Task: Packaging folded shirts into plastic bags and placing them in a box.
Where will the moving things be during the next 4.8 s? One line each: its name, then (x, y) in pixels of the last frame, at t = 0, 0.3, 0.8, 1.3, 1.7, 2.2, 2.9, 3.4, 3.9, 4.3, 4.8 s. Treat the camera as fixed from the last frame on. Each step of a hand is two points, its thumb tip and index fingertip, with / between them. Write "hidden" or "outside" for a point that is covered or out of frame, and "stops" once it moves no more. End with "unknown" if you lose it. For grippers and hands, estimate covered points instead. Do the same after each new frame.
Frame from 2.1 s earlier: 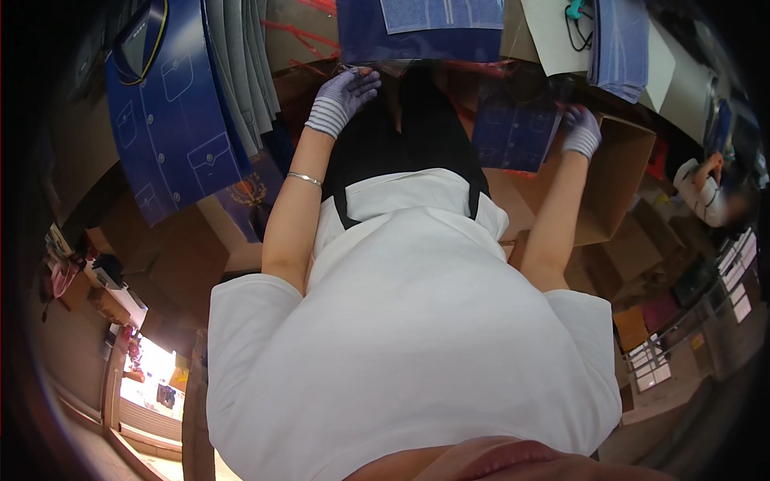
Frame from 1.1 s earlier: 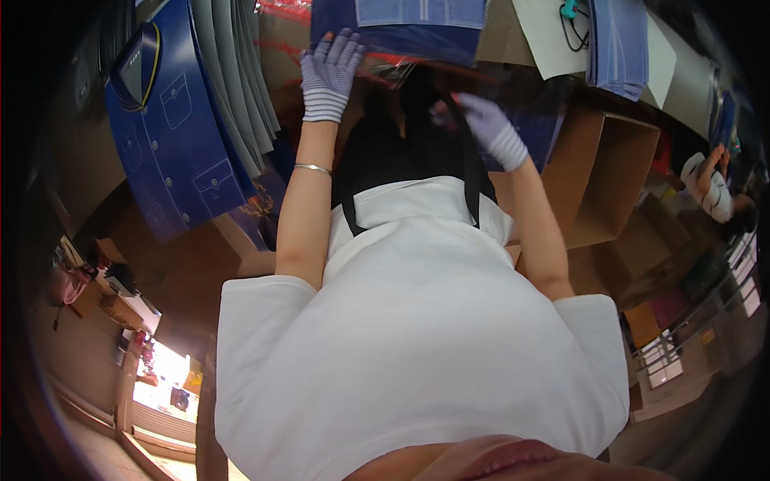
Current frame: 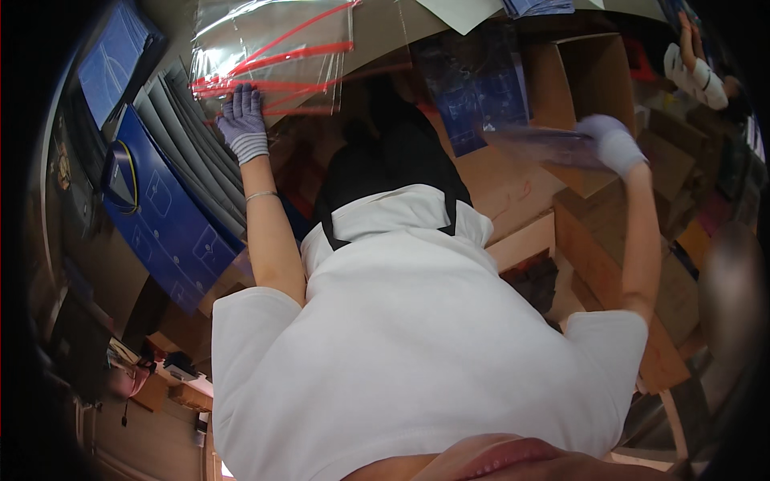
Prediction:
bagged blue paper shirt set: (551, 144) (490, 96) (477, 96) (477, 96) (477, 96) (477, 96) hidden hidden hidden hidden hidden
blue folded paper shirt: (162, 222) (162, 222) (150, 235) (220, 118) outside outside (527, 47) (474, 56) (426, 117) (398, 90) (401, 92)
clear plastic bag with red strip: (274, 36) (274, 36) (274, 36) (274, 36) (268, 30) (278, 16) (279, 18) (268, 11) (274, 21) (264, 34) (281, 24)
left hand: (216, 114)/(231, 91) (249, 104)/(248, 93) (166, 173)/(144, 174) unknown
right hand: (588, 143)/(582, 135) (451, 98)/(451, 94) (396, 129)/(382, 127) (291, 118)/(290, 57) (509, 25)/(506, 17) (528, 58)/(530, 54) (574, 146)/(589, 132) (557, 131)/(556, 118) (533, 141)/(530, 129) (494, 116)/(490, 104) (487, 112)/(488, 101)

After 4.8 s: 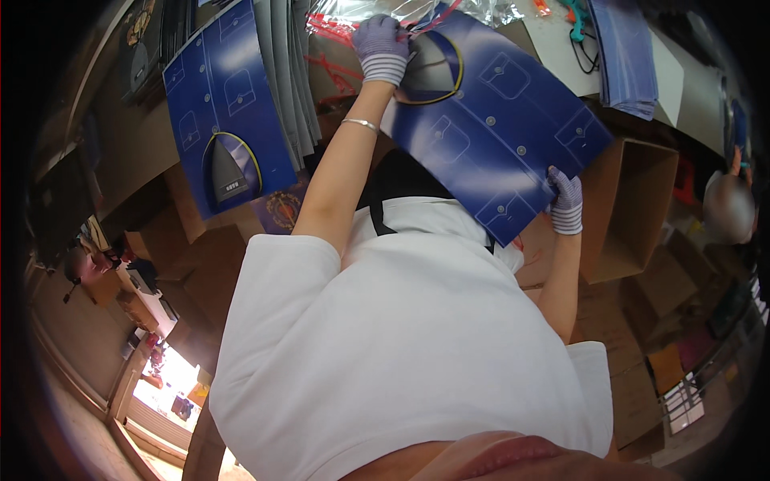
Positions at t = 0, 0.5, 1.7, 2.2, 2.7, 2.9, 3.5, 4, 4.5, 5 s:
blue folded paper shirt: (491, 120) (506, 117) (512, 108) (516, 101) (517, 102) (517, 105) (509, 106) (512, 104) (512, 95) (462, 78)
clear plastic bag with red strip: (421, 10) (392, 16) (392, 5) outside (384, 3) (387, 4) (390, 5) (389, 5) outside outside
left hand: (404, 35)/(396, 20) (359, 41)/(351, 42) (397, 33)/(373, 28) (403, 21)/(392, 19) (400, 17)/(389, 18) (389, 22)/(383, 19) (370, 31)/(363, 32) (371, 29)/(368, 29) (402, 38)/(397, 33) (399, 8)/(381, 14)
right hand: (552, 170)/(555, 161) (566, 170)/(565, 170) (559, 171)/(554, 171) (564, 163)/(560, 165) (565, 164)/(563, 165) (565, 169)/(560, 166) (555, 173)/(550, 165) (560, 173)/(553, 168) (548, 163)/(545, 159) (529, 41)/(529, 40)

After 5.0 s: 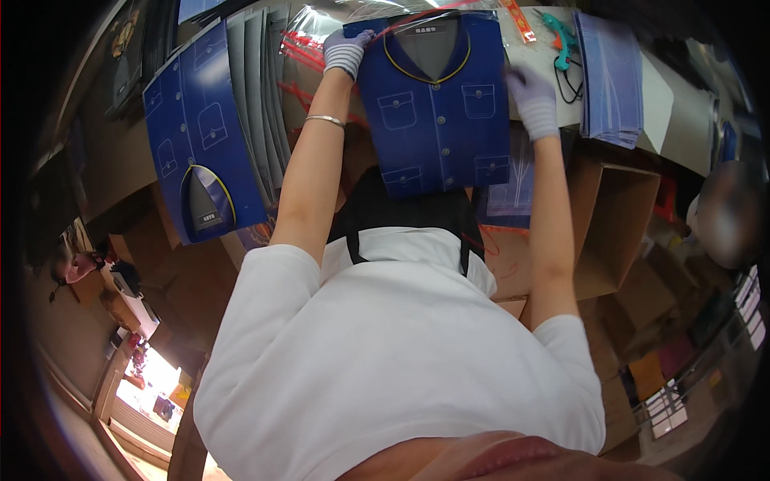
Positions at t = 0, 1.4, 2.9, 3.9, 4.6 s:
clear plastic bag with red strip: (421, 12) (446, 25) (436, 27) (437, 35) (447, 51)
left hand: (373, 32)/(356, 37) (365, 41)/(362, 39) (360, 42)/(358, 42) (368, 63)/(365, 62) (369, 109)/(370, 108)
right hand: (506, 71)/(508, 69) (525, 48)/(522, 42) (515, 39)/(515, 38) (513, 63)/(517, 61) (524, 115)/(522, 113)

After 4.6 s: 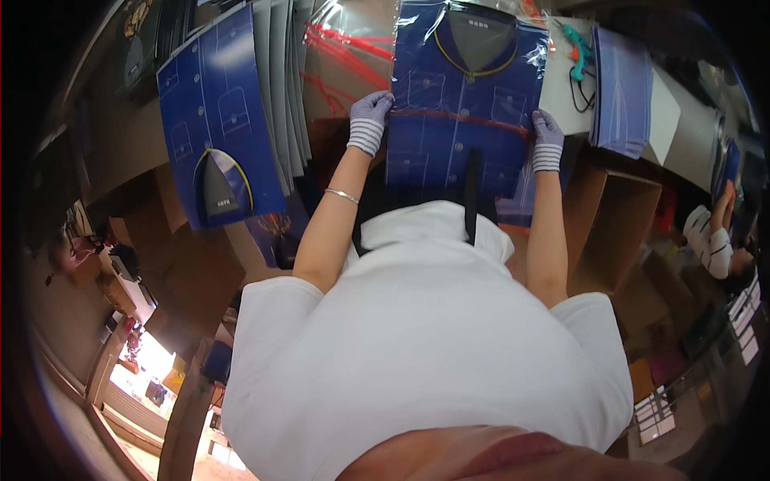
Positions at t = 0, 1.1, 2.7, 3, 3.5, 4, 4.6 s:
blue folded paper shirt: (466, 102) (433, 36) (518, 113) (492, 104) (476, 57) (477, 66) (469, 64)
clear plastic bag with red strip: (469, 54) (432, 30) (518, 113) (494, 99) (476, 58) (477, 69) (466, 66)
light blue paper trousers: (623, 88) (623, 88) (518, 74) (495, 67) (480, 45) (476, 42) (475, 39)
left hand: (389, 104)/(390, 103) (432, 135)/(438, 130) (515, 106)/(515, 98) (489, 94)/(489, 90) (487, 96)/(490, 89) (502, 107)/(505, 100) (484, 87)/(485, 80)
right hand: (538, 121)/(535, 118) (472, 150)/(464, 142) (513, 121)/(497, 106) (451, 164)/(442, 165) (469, 109)/(471, 98) (412, 27)/(421, 21) (438, 66)/(438, 51)

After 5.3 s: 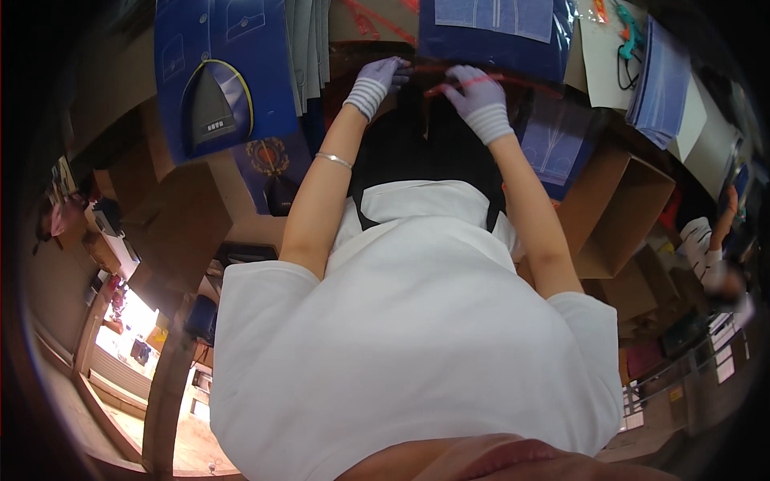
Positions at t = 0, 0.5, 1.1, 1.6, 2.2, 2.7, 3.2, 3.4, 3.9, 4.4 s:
blue folded paper shirt: (493, 24) (495, 31) (484, 33) (479, 30) (521, 44) (496, 15) (498, 12) (496, 10) (498, 15) outside
clear plastic bag with red strip: (493, 26) (495, 34) (483, 35) (479, 30) (521, 44) (496, 15) (498, 12) (495, 12) (497, 18) outside
light blue paper trousers: (493, 12) (493, 19) (488, 22) (484, 19) (529, 43) (503, 15) (503, 15) (500, 14) (505, 21) outside
left hand: (394, 59)/(407, 66) (411, 62)/(414, 61) (410, 54)/(418, 63) (404, 45)/(422, 54) (458, 57)/(463, 80) (440, 21)/(459, 49) outside outside outside (441, 14)/(459, 8)
right hand: (449, 87)/(454, 75) (423, 66)/(427, 57) (581, 201)/(586, 202) (491, 71)/(488, 55) (535, 98)/(538, 93) (568, 141)/(567, 137) (510, 103)/(503, 93) (545, 77)/(536, 73) (550, 86)/(545, 84) (559, 72)/(551, 68)

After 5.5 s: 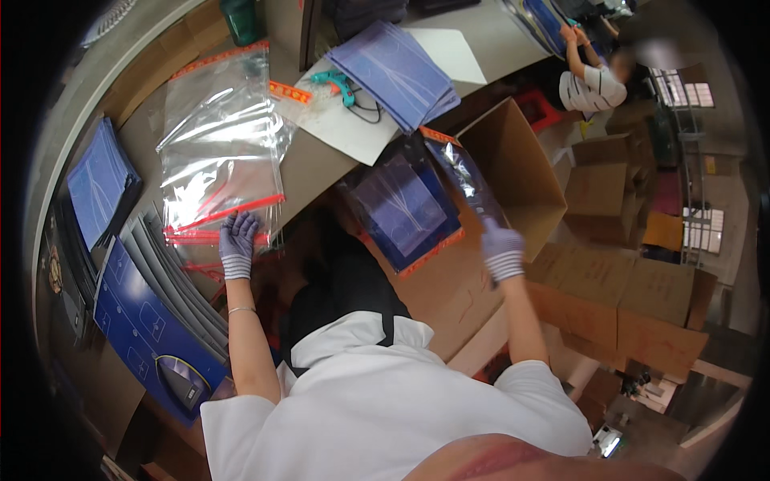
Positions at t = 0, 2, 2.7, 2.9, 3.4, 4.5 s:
blue folded paper shirt: (467, 180) (384, 222) hidden hidden hidden hidden
clear plastic bag with red strip: (467, 180) (384, 222) hidden hidden hidden hidden
light blue paper trousers: (467, 180) (384, 222) hidden hidden hidden hidden
blue folded paper shirt: (150, 331) (376, 149) (324, 195) (359, 268) (307, 305) (318, 259)
clear plastic bag with red strip: (219, 138) (230, 159) (230, 150) (231, 155) (242, 165) (228, 198)
left hand: (225, 220)/(237, 210) (252, 176)/(251, 178) (193, 138)/(187, 141) (224, 171)/(219, 171) (213, 181)/(211, 177) (213, 245)/(207, 246)
right hand: (486, 231)/(486, 222) (481, 202)/(490, 186) (440, 212)/(440, 199) (491, 229)/(485, 215) (432, 229)/(424, 223) (433, 235)/(429, 228)

